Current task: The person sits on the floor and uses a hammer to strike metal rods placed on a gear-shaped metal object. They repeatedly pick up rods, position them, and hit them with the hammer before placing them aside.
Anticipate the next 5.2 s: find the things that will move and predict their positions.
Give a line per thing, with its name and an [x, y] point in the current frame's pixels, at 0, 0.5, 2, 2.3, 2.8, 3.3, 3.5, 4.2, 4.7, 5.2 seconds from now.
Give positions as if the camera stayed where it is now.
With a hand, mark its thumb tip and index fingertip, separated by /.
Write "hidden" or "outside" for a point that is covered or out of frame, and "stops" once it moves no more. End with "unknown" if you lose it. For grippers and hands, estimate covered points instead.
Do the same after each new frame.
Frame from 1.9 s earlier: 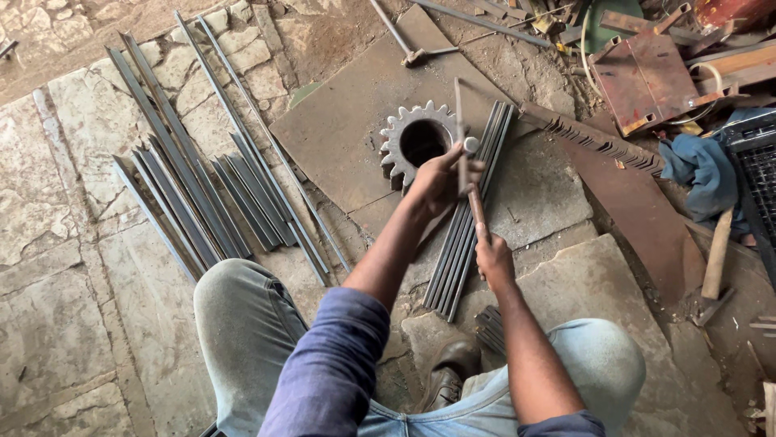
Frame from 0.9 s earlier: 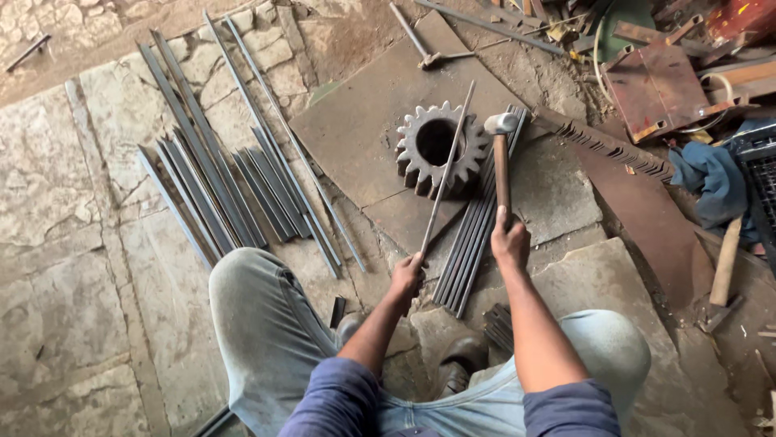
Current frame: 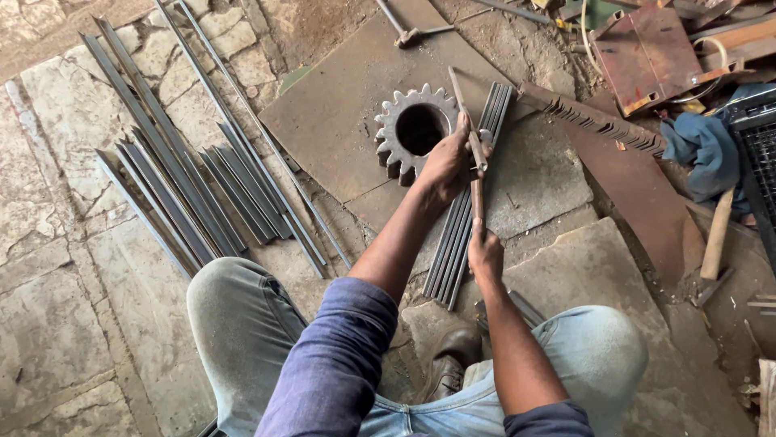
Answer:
hammer with wooden handle and silver-blue head: [478, 194] [482, 188] [500, 140] [594, 107] [480, 148] [469, 161] [491, 130] [497, 137] [574, 121] [531, 64]
thin metal rod: [466, 115] [440, 149] [425, 211] [426, 207] [426, 207] [427, 201] [426, 208] [424, 225] [419, 228] [417, 230]
left hand: [462, 117]/[486, 137] [438, 173]/[442, 189] [408, 263]/[415, 282] [413, 262]/[419, 269] [412, 284]/[412, 287] [410, 286]/[414, 289] [409, 284]/[416, 291] [410, 278]/[415, 290] [406, 276]/[406, 302] [403, 281]/[399, 308]
right hand: [478, 220]/[473, 237] [490, 212]/[475, 237] [492, 184]/[485, 203] [561, 183]/[534, 177] [486, 181]/[485, 204] [484, 181]/[483, 200] [493, 179]/[483, 197] [493, 184]/[485, 203] [525, 179]/[513, 169] [508, 141]/[497, 155]

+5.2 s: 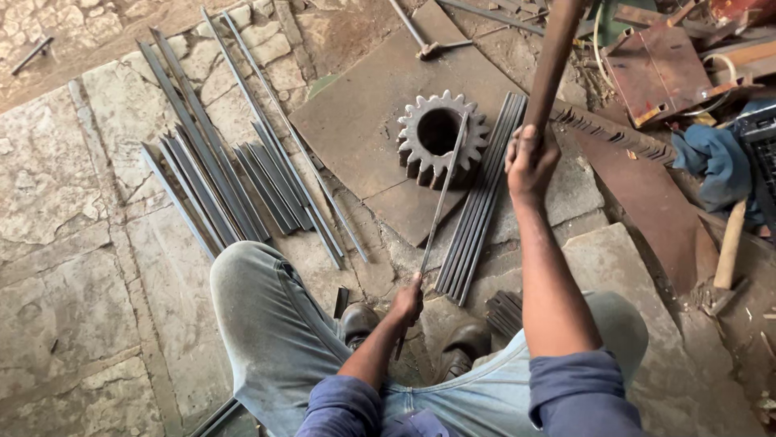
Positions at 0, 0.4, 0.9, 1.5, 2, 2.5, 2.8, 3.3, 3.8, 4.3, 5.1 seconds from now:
hammer with wooden handle and silver-blue head: [549, 63] [501, 169] [491, 191] [493, 175] [492, 180] [494, 185] [496, 186] [495, 187] [493, 174] stops
thin metal rod: [434, 226] [438, 228] [459, 215] [490, 162] [478, 176] [442, 193] [440, 192] [454, 234] [489, 182] [494, 171] [494, 178]
left hand: [418, 274]/[414, 300] [421, 274]/[423, 297] [452, 236]/[462, 255] [482, 163]/[501, 178] [472, 181]/[485, 204] [429, 218]/[438, 235] [423, 222]/[435, 236] [446, 275]/[463, 289] [486, 204]/[504, 208] [490, 183]/[504, 192] [500, 188]/[499, 209]
right hand: [526, 134]/[514, 149] [501, 194]/[501, 214] [495, 211]/[483, 232] [489, 228]/[491, 209] [495, 208]/[484, 226] [498, 207]/[485, 230] [501, 207]/[486, 228] [500, 207]/[485, 228] [501, 210]/[484, 211] [498, 214]/[493, 214] [500, 205]/[490, 224]

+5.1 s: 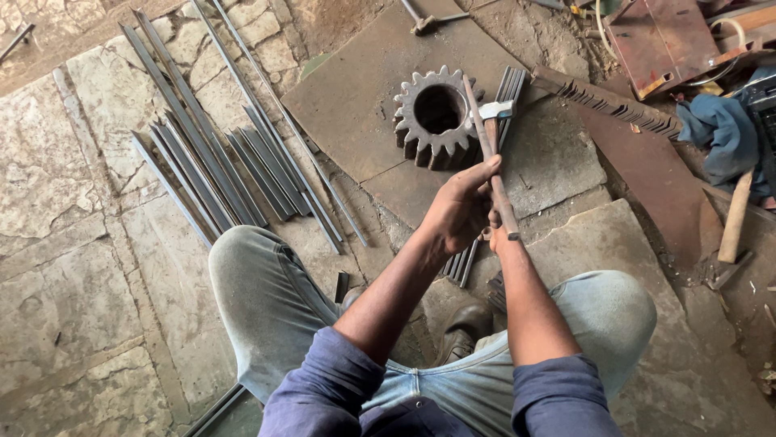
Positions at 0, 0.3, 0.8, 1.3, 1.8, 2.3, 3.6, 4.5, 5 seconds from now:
hammer with wooden handle and silver-blue head: [492, 146] [493, 145] [490, 168] [514, 130] [488, 126] [532, 47] [509, 181] [517, 149] [496, 144]
thin metal rod: [486, 151] [485, 145] [462, 177] [438, 178] [440, 183] [431, 216] [496, 61] [463, 116] [463, 110]
left hand: [492, 160]/[492, 182] [481, 160]/[499, 167] [458, 212]/[469, 225] [421, 231]/[425, 243] [418, 256]/[421, 271] [418, 258]/[417, 284] [501, 95]/[519, 109] [457, 169]/[464, 186] [446, 198]/[449, 215]
right hand: [496, 181]/[486, 201] [500, 190]/[488, 198] [498, 187]/[481, 207] [516, 167]/[500, 189] [500, 150]/[503, 165] [519, 101]/[512, 113] [510, 193]/[500, 215] [517, 177]/[506, 194] [503, 177]/[506, 187]

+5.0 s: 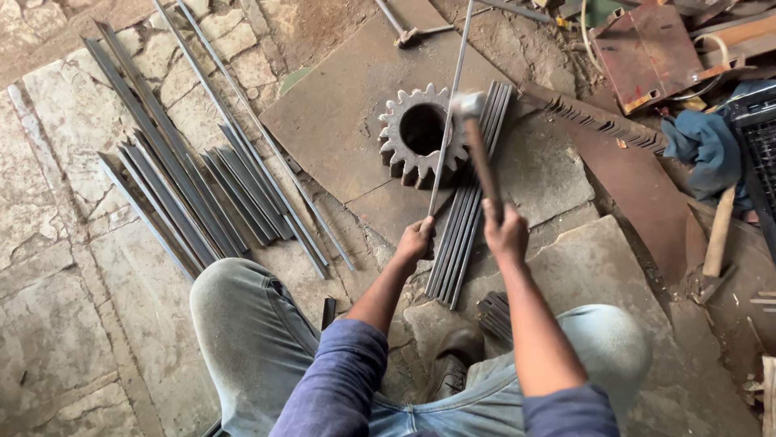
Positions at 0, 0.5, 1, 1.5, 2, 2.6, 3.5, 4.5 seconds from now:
hammer with wooden handle and silver-blue head: [483, 164] [472, 182] [474, 192] [495, 157] [478, 165] [477, 189] [483, 179] [507, 147]
thin metal rod: [447, 126] [456, 121] [478, 85] [440, 131] [439, 157] [463, 118] [440, 134] [436, 174]
left hand: [431, 217]/[435, 234] [450, 160]/[464, 176] [483, 116]/[501, 137] [425, 202]/[433, 218] [418, 238]/[426, 254] [462, 131]/[480, 146] [428, 158]/[438, 173] [413, 256]/[406, 255]
right hand: [490, 199]/[493, 207] [473, 214]/[480, 221] [473, 214]/[470, 231] [496, 194]/[482, 211] [478, 196]/[483, 208] [476, 209]/[480, 221] [487, 204]/[478, 227] [500, 190]/[495, 193]

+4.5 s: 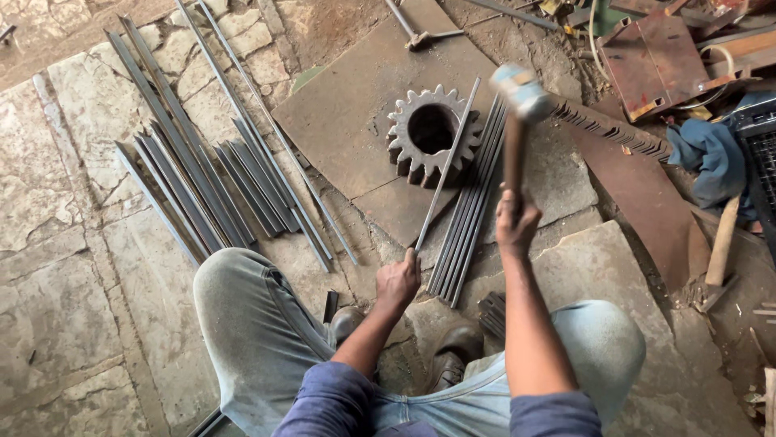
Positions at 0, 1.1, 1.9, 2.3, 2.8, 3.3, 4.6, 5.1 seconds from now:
hammer with wooden handle and silver-blue head: [514, 152] [479, 202] [479, 201] [485, 183] [477, 163] [481, 187] [486, 187] [502, 155]
thin metal rod: [444, 177] [474, 99] [479, 98] [453, 138] [441, 171] [453, 145] [460, 130] [447, 170]
left hand: [418, 257]/[412, 256] [474, 134]/[498, 134] [476, 116]/[494, 135] [435, 203]/[442, 214] [418, 247]/[423, 258] [447, 187]/[452, 189] [454, 171]/[453, 186] [429, 224]/[434, 238]
right hand: [507, 193]/[502, 197] [478, 215]/[481, 222] [477, 215]/[479, 224] [494, 208]/[481, 224] [488, 190]/[490, 203] [482, 215]/[486, 225] [497, 209]/[481, 234] [503, 194]/[497, 206]

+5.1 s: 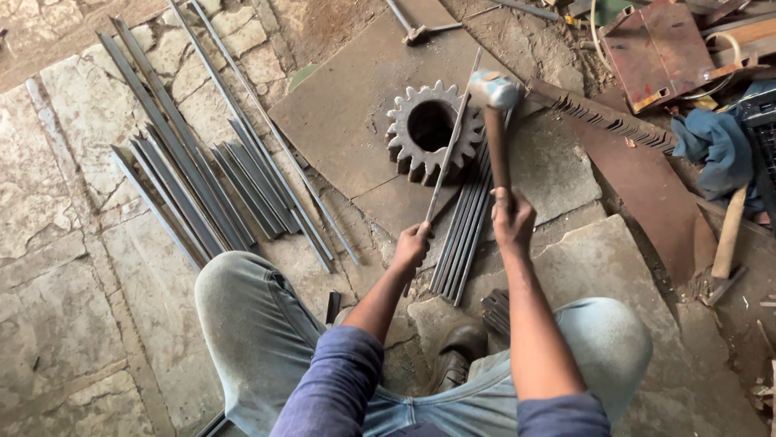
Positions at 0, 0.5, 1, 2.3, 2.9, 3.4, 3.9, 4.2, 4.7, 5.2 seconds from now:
hammer with wooden handle and silver-blue head: [498, 152] [512, 118] [482, 164] [484, 178] [482, 183] [481, 172] [492, 183] [498, 190] [509, 201] [527, 235]
thin metal rod: [444, 168] [435, 201] [433, 191] [486, 97] [454, 137] [239, 152] outside outside hidden hidden
left hand: [427, 223]/[432, 237] [413, 271]/[417, 287] [421, 246]/[428, 255] [493, 119]/[507, 141] [453, 174]/[455, 183] [253, 183]/[270, 198] [176, 435]/[194, 428] [207, 414]/[219, 419] [202, 224]/[205, 235] [446, 287]/[432, 271]
right hand: [500, 192]/[494, 204] [511, 170]/[498, 177] [489, 195]/[491, 207] [492, 202]/[479, 220] [491, 203]/[478, 226] [492, 190]/[491, 217] unknown

